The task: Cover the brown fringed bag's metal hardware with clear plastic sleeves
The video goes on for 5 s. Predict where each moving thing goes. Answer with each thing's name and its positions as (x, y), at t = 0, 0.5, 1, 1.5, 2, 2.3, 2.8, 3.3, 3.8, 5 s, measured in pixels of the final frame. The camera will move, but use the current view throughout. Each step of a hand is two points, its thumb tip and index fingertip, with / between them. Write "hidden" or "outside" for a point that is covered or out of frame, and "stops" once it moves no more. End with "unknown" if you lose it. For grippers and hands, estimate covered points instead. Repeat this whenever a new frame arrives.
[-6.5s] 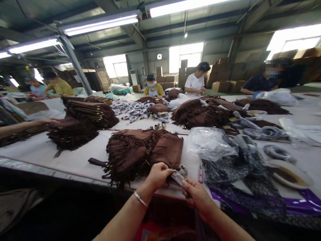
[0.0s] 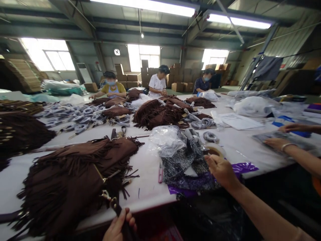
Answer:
brown fringed bag: hidden (65, 192) (64, 194) (62, 196) (56, 202) (57, 200) (57, 200) (49, 205) (52, 201) (49, 203)
long clear plastic sleeve: hidden hidden hidden outside (115, 237) (115, 237) outside outside outside outside
right hand: (206, 157)/(210, 167) (190, 169)/(192, 173) (195, 168)/(196, 173) (137, 228)/(151, 235) (116, 207)/(123, 216) (113, 226)/(119, 230) (112, 235)/(116, 237) (122, 235)/(127, 238) outside outside

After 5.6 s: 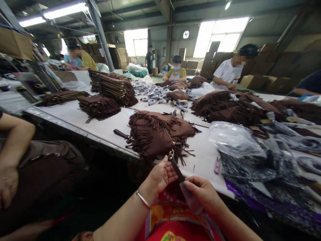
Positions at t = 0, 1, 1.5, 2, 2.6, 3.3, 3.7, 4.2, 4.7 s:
long clear plastic sleeve: (192, 198) (182, 179) (184, 183) (179, 179) (179, 177) (178, 175) (176, 175) (168, 169) (168, 175)
left hand: (169, 158)/(176, 164) (171, 157)/(171, 158) (171, 157)/(173, 160) (169, 157)/(171, 160) (170, 156)/(171, 160) (167, 154)/(168, 157) (167, 150)/(167, 152) (173, 165)/(175, 167) (167, 169)/(172, 177)
right hand: (184, 183)/(184, 187) (177, 162)/(177, 165) (175, 164)/(175, 173) (176, 178)/(178, 182) (178, 176)/(179, 183) (172, 159)/(173, 167) (169, 159)/(172, 166) (164, 151)/(166, 157) (169, 142)/(170, 149)

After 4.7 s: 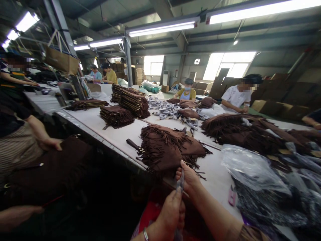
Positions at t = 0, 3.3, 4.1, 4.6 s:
long clear plastic sleeve: (180, 194) (173, 196) (172, 187) (173, 187)
left hand: (180, 188)/(184, 198) (177, 186)/(178, 196) (168, 189)/(170, 195) (169, 189)/(172, 197)

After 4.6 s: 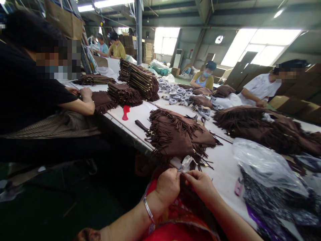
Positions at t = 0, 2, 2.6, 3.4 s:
brown fringed bag: (172, 136) (174, 135) (176, 136) (183, 138)
long clear plastic sleeve: (182, 171) (187, 191) (188, 194) (192, 165)
left hand: (179, 172)/(180, 179) (188, 176)/(189, 179) (192, 176)/(192, 178) (203, 179)/(204, 174)

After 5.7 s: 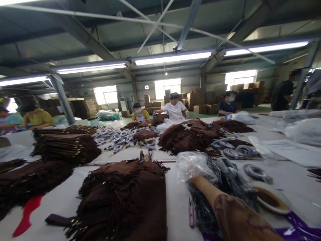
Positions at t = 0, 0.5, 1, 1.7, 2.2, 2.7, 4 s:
brown fringed bag: hidden hidden hidden (147, 213) (144, 219) (145, 221) (144, 224)
small clear plastic sleeve: hidden hidden (193, 205) outside outside outside outside

